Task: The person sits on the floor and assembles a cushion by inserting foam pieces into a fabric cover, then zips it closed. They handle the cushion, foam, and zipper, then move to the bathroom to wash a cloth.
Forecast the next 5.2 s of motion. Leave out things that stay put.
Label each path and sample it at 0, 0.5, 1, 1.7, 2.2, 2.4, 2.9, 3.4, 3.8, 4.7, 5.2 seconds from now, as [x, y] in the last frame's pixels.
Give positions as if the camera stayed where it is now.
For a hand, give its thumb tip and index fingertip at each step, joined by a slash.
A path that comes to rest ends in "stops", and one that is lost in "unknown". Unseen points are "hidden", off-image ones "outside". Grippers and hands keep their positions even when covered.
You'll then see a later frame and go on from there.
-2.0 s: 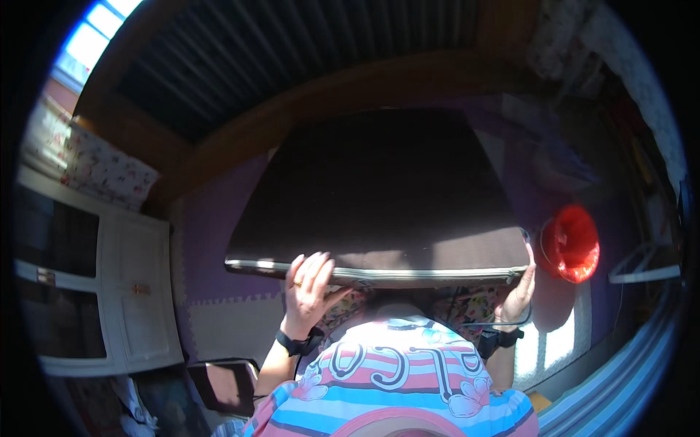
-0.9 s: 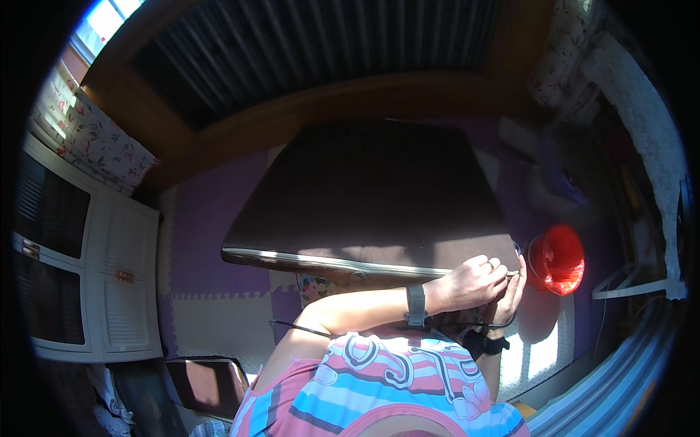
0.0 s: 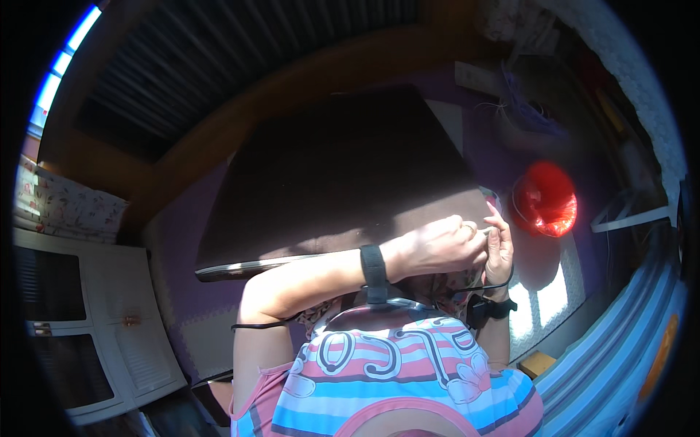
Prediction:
brown zippered cushion cover: [341, 180] [365, 178] [341, 186] [320, 194] [314, 193] [316, 195] [330, 188] [341, 190] [343, 188] [342, 174] [336, 171]
white-faced foam slab: hidden hidden hidden hidden hidden hidden hidden hidden hidden [386, 237] [363, 230]
left hand: [471, 249]/[472, 240] [369, 248]/[373, 247] [226, 274]/[234, 273] [195, 279]/[198, 275] [215, 275]/[208, 275] [210, 273]/[206, 274] [200, 275]/[196, 272] [341, 279]/[353, 261] [337, 283]/[348, 275] [334, 276]/[350, 272] [329, 262]/[339, 259]
right hand: [491, 229]/[484, 221] [489, 223]/[483, 219] [503, 218]/[498, 210] [516, 213]/[508, 204] [515, 216]/[505, 207] [506, 225]/[502, 213] [476, 240]/[492, 222] [414, 272]/[415, 265] [421, 266]/[417, 257] [418, 238]/[404, 220] [390, 220]/[382, 207]

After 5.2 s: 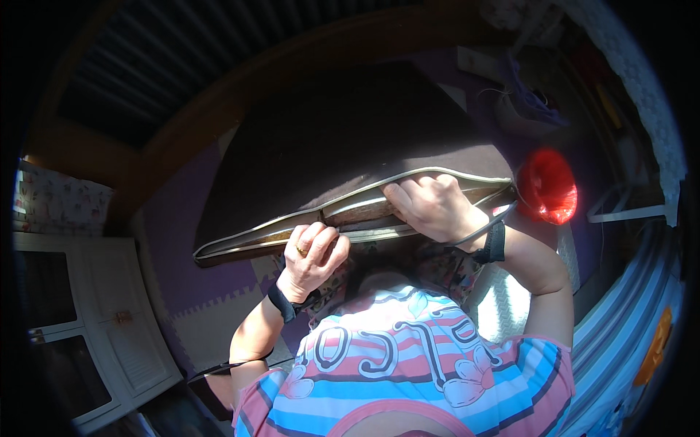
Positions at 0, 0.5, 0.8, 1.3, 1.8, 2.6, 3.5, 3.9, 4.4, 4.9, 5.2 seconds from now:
brown zippered cushion cover: [345, 147] [344, 131] [349, 116] [389, 110] [397, 101] [411, 118] [413, 106] [409, 93] [418, 163] [402, 167] [402, 93]
white-faced foam slab: [372, 210] [389, 182] [386, 179] [467, 163] [423, 160] [428, 182] [474, 175] [479, 161] [475, 140] [477, 144] [475, 155]
left hand: [334, 243]/[346, 241] [356, 245]/[346, 229] [345, 198]/[359, 166] [364, 184]/[374, 152] [342, 178]/[358, 144] [347, 189]/[368, 155] [458, 187]/[476, 154] [462, 157]/[478, 141] [459, 136]/[476, 123] [456, 143]/[477, 129] [458, 160]/[481, 139]
right hand: [401, 200]/[393, 186] [406, 182]/[398, 157] [404, 183]/[392, 157] [398, 183]/[394, 159] [474, 184]/[487, 181] [494, 190]/[500, 179] [489, 178]/[494, 176] [491, 169]/[489, 160] [481, 147]/[486, 135] [468, 130]/[473, 122] [461, 142]/[468, 130]

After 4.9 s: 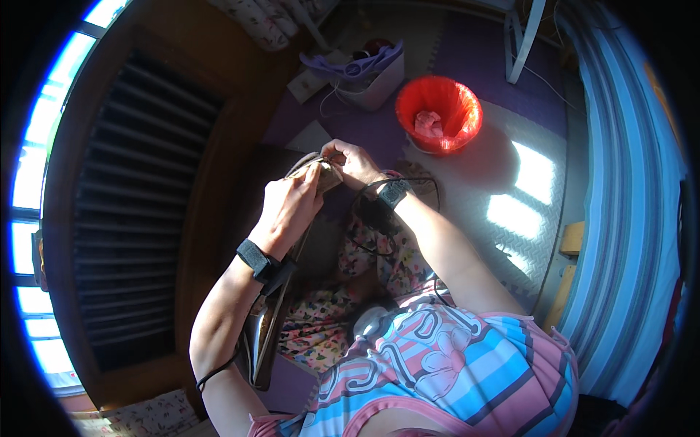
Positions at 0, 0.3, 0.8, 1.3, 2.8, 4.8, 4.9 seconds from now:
brown zippered cushion cover: [312, 240] [265, 196] [254, 234] [240, 255] [252, 247] [239, 305] [240, 306]
white-faced foam slab: [328, 178] [338, 185] [314, 238] [312, 237] [308, 241] [180, 400] [178, 402]
left hand: [315, 196]/[317, 170] [332, 201]/[330, 170] [294, 315]/[269, 293] [298, 300]/[268, 285] [309, 327]/[273, 323] [191, 412]/[171, 397] [181, 410]/[170, 399]
right hand: [325, 166]/[323, 156] [333, 177]/[330, 163] [355, 202]/[359, 171] [317, 266]/[292, 261] [291, 281]/[278, 277] [224, 162]/[224, 177] [222, 159]/[221, 174]

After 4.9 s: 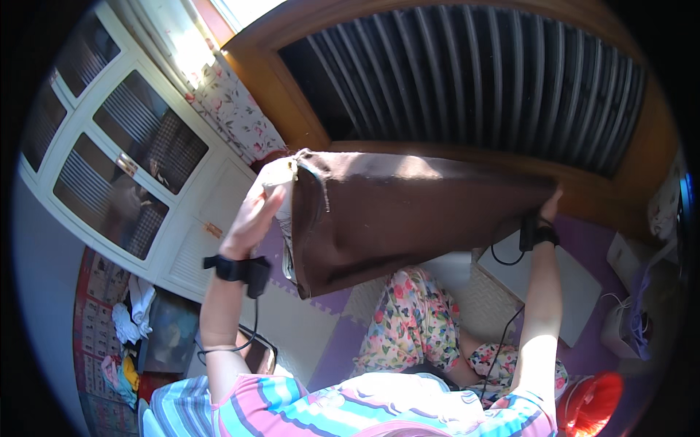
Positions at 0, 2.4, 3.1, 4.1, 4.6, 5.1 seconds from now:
brown zippered cushion cover: [405, 216] [409, 268] [447, 290] [413, 281] [501, 260] [467, 227]
white-faced foam slab: [282, 186] [392, 164] [388, 198] [397, 186] [356, 149] [334, 144]
left hand: [274, 196]/[279, 168] [391, 166]/[384, 142] [410, 279]/[414, 272] [384, 199]/[380, 151] [342, 166]/[341, 151] [321, 138]/[322, 134]
right hand: [561, 183]/[542, 177] [403, 199]/[417, 138] [396, 160]/[428, 141] [384, 187]/[418, 153] [615, 303]/[604, 297] [596, 282]/[588, 290]

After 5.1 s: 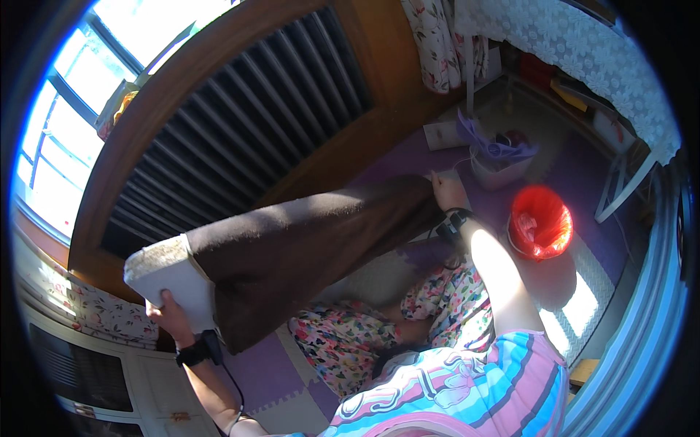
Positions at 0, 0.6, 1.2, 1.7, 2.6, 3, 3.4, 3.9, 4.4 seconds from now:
brown zippered cushion cover: [306, 249] [400, 264] [409, 241] [417, 244] [387, 285] [368, 268] [386, 264] [380, 268] [374, 266]
white-faced foam slab: [175, 284] [118, 352] outside outside [267, 385] stops
white-faced foam slab: hidden [304, 337] [304, 337] [304, 337] [304, 337] [304, 337] [304, 337] [324, 342] [307, 330]
right hand: [430, 173]/[434, 183] [477, 176]/[485, 182] [463, 162]/[471, 159] [472, 165]/[478, 159] [405, 221]/[399, 204] [369, 368]/[373, 349] [389, 383]/[377, 371] [377, 338]/[375, 346] [355, 344]/[351, 344]

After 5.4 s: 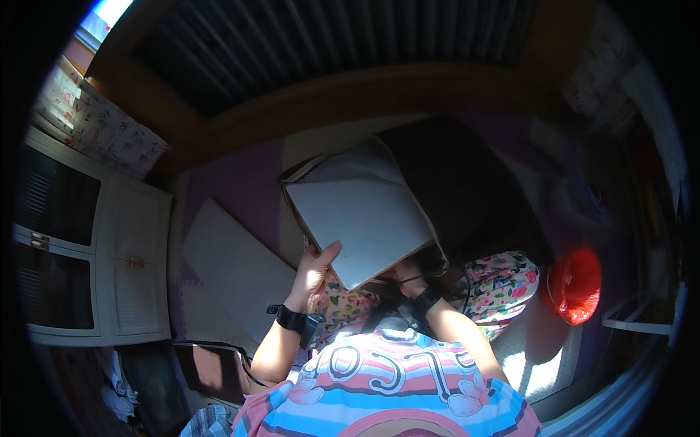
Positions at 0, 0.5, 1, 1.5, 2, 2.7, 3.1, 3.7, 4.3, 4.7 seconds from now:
brown zippered cushion cover: [454, 191] [443, 181] [447, 169] [441, 161] [450, 150] [438, 128] [472, 179] [448, 204] [408, 209] [399, 195]
white-faced foam slab: [359, 224] [343, 233] [338, 225] [342, 211] [345, 201] [345, 199] [365, 211] [374, 223] [314, 240] [282, 246]
left hand: [332, 241]/[337, 242] [311, 220]/[309, 231] [330, 201]/[307, 190] [327, 208]/[308, 196] [330, 202]/[314, 184] [349, 214]/[318, 190] [343, 228]/[316, 207] [341, 234]/[323, 214] [265, 237]/[259, 222] [231, 248]/[235, 233]
right hand: [384, 252]/[380, 253] [340, 201]/[335, 186] [308, 173]/[304, 166] [300, 161]/[305, 161] [300, 145]/[306, 145] [317, 114]/[327, 114] [401, 75]/[403, 74] [521, 180]/[535, 180] [496, 180]/[500, 185] [507, 163]/[509, 167]

